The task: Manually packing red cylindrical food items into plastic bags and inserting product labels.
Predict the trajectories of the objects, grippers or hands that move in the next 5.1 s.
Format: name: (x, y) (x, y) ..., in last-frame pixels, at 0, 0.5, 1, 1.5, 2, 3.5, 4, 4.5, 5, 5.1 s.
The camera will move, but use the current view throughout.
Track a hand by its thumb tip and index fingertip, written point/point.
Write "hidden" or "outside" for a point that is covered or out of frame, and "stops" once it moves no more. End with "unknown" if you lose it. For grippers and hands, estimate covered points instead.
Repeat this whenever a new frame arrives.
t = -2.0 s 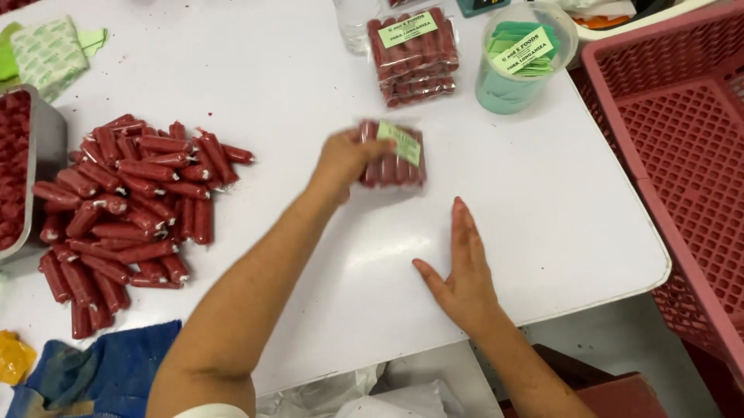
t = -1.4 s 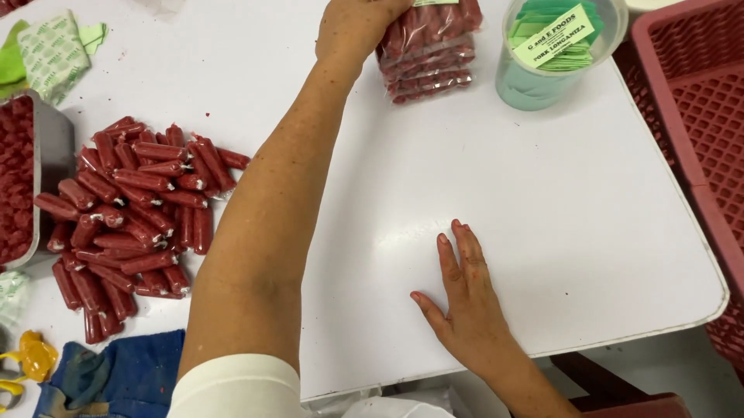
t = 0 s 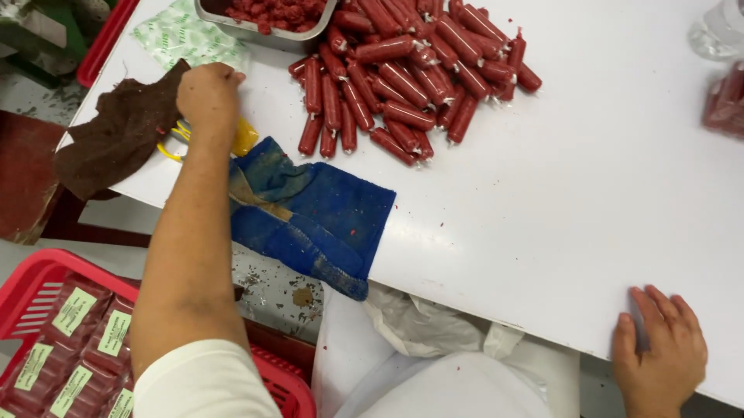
clear plastic bag: hidden (545, 273) (673, 265) (635, 248) (675, 250) (675, 254) (679, 253) (670, 256) (728, 310) outside
bunch of red sausages: (403, 134) (403, 134) (403, 134) (414, 124) (558, 216) (534, 190) (528, 172) (653, 349) (617, 312) (613, 332)
left hand: (234, 76)/(232, 79) (491, 286)/(529, 246) (658, 286)/(616, 295) (445, 138)/(406, 100) (539, 236)/(573, 218) (541, 228)/(567, 215) (523, 195)/(538, 158) (631, 357)/(659, 310) (614, 336)/(631, 297) (624, 340)/(637, 314)
right hand: (630, 313)/(640, 291) (569, 322)/(609, 281) (683, 293)/outside (611, 295)/(608, 277) (623, 275)/(631, 270) (631, 301)/(609, 282) (622, 297)/(611, 281) (618, 316)/(631, 265) (639, 350)/(653, 286) (632, 351)/(642, 289)

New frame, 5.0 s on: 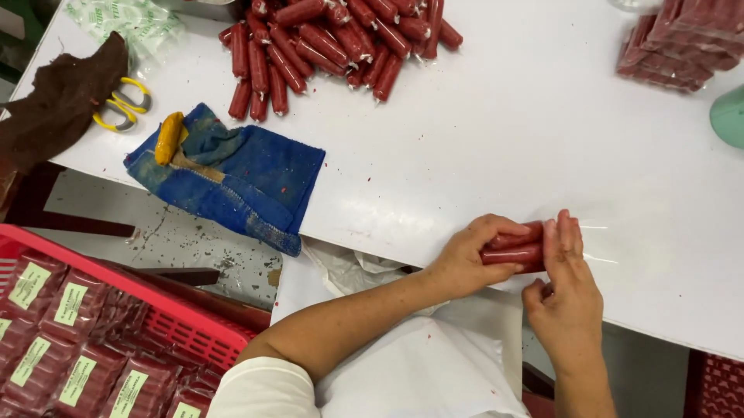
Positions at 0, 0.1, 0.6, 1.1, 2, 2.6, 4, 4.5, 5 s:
clear plastic bag: (610, 238) (627, 245) (603, 252) (574, 236) (520, 228) (518, 230) (533, 238) (539, 238) (547, 237)
bunch of red sausages: (515, 248) (512, 267) (550, 267) (595, 234) (552, 229) (554, 232) (568, 239) (580, 239) (615, 238)
red sausage: hidden hidden hidden hidden hidden (405, 219) (503, 244) (521, 242) (525, 238)
left hand: (516, 272)/(528, 234) (523, 275)/(534, 250) (537, 300)/(554, 225) (531, 262)/(566, 214) (424, 183)/(454, 177) (400, 225)/(404, 206) (490, 247)/(517, 237) (487, 256)/(531, 239) (483, 248)/(500, 244)
right hand: (542, 285)/(546, 221) (537, 288)/(539, 226) (541, 282)/(562, 233) (534, 275)/(520, 255) (566, 235)/(574, 218) (566, 240)/(570, 213) (569, 246)/(574, 212) (575, 245)/(587, 208) (615, 222)/(589, 183)

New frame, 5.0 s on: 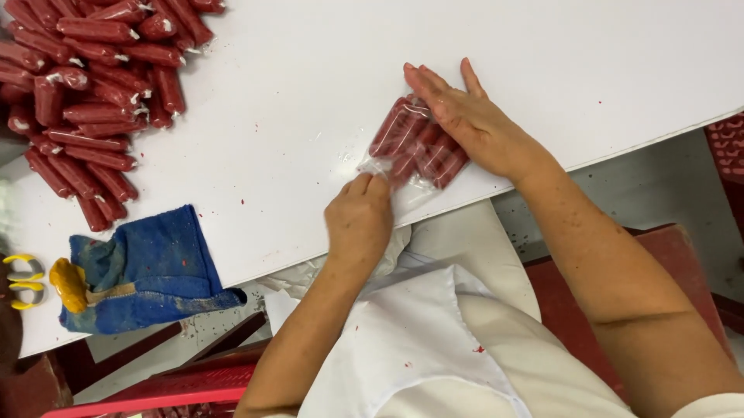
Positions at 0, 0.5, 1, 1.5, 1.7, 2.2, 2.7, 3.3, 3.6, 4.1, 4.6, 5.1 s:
clear plastic bag: (413, 151) (400, 156) (404, 149) (409, 148) (412, 144) (416, 142) (424, 136) (439, 148) (440, 147) (446, 155) (446, 157) (455, 144)
bunch of red sausages: (418, 142) (413, 141) (413, 131) (422, 119) (424, 118) (426, 117) (435, 123) (440, 139) (438, 133) (446, 148) (454, 140) (482, 135)
red sausage: (412, 156) (419, 136) hidden hidden hidden hidden (438, 123) (439, 137) (436, 126) (446, 146) (454, 140) (480, 137)
left hand: (380, 193)/(391, 179) (360, 210)/(344, 219) (299, 213)/(304, 200) (353, 191)/(348, 184) (338, 205)/(322, 197) (301, 188)/(303, 189) (240, 243)/(219, 232) (399, 209)/(382, 195) (408, 225)/(402, 226) (428, 196)/(435, 169) (414, 188)/(415, 169) (415, 193)/(358, 132)
right hand: (436, 107)/(401, 74) (446, 116)/(415, 67) (424, 127)/(397, 96) (402, 177)/(392, 123) (418, 166)/(404, 112) (416, 165)/(407, 108) (418, 197)/(392, 171) (420, 201)/(409, 193) (417, 176)/(405, 168) (468, 220)/(464, 211) (455, 125)/(422, 111) (476, 148)/(473, 87)

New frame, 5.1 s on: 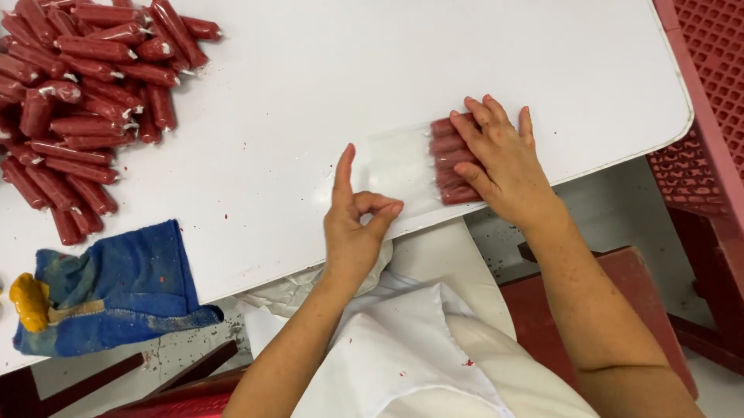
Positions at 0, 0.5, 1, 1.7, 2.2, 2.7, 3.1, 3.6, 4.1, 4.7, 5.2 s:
clear plastic bag: (432, 166) (426, 165) (440, 160) (440, 160) (440, 160) (431, 159) (444, 163) (456, 165) (449, 175) (461, 193) (482, 161)
bunch of red sausages: (457, 159) (452, 161) (466, 157) (466, 157) (466, 157) (456, 158) (466, 159) (469, 167) (475, 176) (460, 187) (460, 135)
green product label: hidden hidden hidden outside outside (318, 167) (435, 151) (466, 155) (472, 167) hidden hidden
left hand: (396, 209)/(345, 152) (396, 176)/(339, 118) (150, 257)/(99, 252) (143, 268)/(136, 266) (215, 224)/(197, 205) (314, 176)/(306, 165) (433, 155)/(422, 157) (458, 160)/(450, 165) (406, 213)/(399, 211) (418, 209)/(419, 205) (446, 201)/(478, 180)
right hand: (451, 169)/(448, 117) (447, 167)/(446, 117) (528, 127)/(542, 91) outside outside (444, 213)/(444, 107) (455, 211)/(454, 107) (457, 213)/(455, 109) (409, 133)/(409, 132) (518, 171)/(508, 178) (516, 150)/(573, 83)

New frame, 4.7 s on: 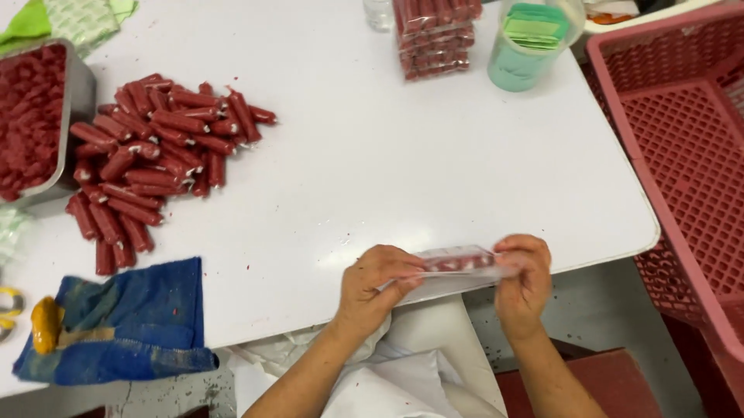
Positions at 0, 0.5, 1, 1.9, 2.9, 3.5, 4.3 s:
clear plastic bag: (456, 267) (477, 242) (461, 184) hidden (435, 105) stops
bunch of red sausages: (456, 262) (459, 219) (461, 184) hidden (436, 106) stops
green product label: hidden hidden (463, 183) hidden (431, 90) stops
clear plastic bag: hidden hidden hidden hidden (353, 235) (498, 260) (475, 198)
left hand: (419, 276)/(420, 273) (443, 274)/(471, 258) (441, 191)/(434, 176) (58, 256)/(63, 254) (180, 279)/(286, 234) (212, 272)/(187, 252) unknown
right hand: (505, 254)/(495, 259) (504, 237)/(549, 190) (495, 178)/(549, 141) (474, 234)/(478, 206) (339, 258)/(375, 181) (507, 216)/(511, 214) (468, 231)/(472, 226)

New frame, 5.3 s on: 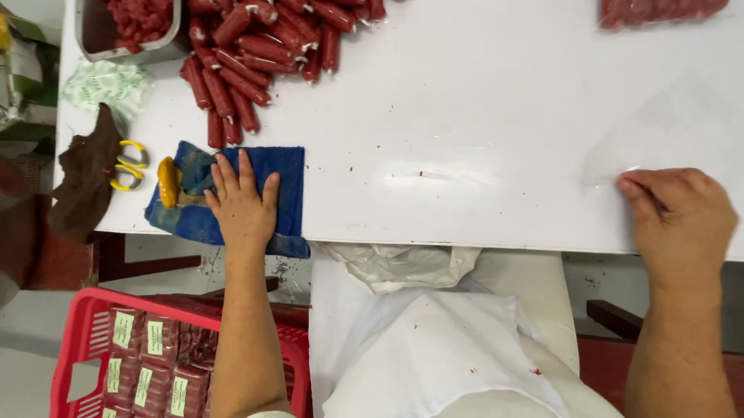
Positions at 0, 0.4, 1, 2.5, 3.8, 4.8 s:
clear plastic bag: (663, 137) (643, 139) (662, 140) (673, 131) (658, 129) (677, 124)
red sausage: hidden hidden outside (551, 120) stops
red sausage: hidden hidden hidden (414, 44) (509, 158) (509, 158)
red sausage: hidden hidden hidden (445, 46) (484, 57) (504, 146)
red sausage: hidden hidden hidden hidden (404, 51) (468, 76)
left hand: (271, 176)/(232, 150) (332, 26)/outside (438, 47)/(434, 36) (418, 55)/(408, 23) (487, 69)/(497, 45) (460, 92)/(468, 66)
right hand: (627, 181)/(632, 173) (612, 182)/(614, 173) (619, 182)/(624, 177) (650, 208)/(619, 185) (639, 203)/(621, 188) (637, 209)/(625, 181)

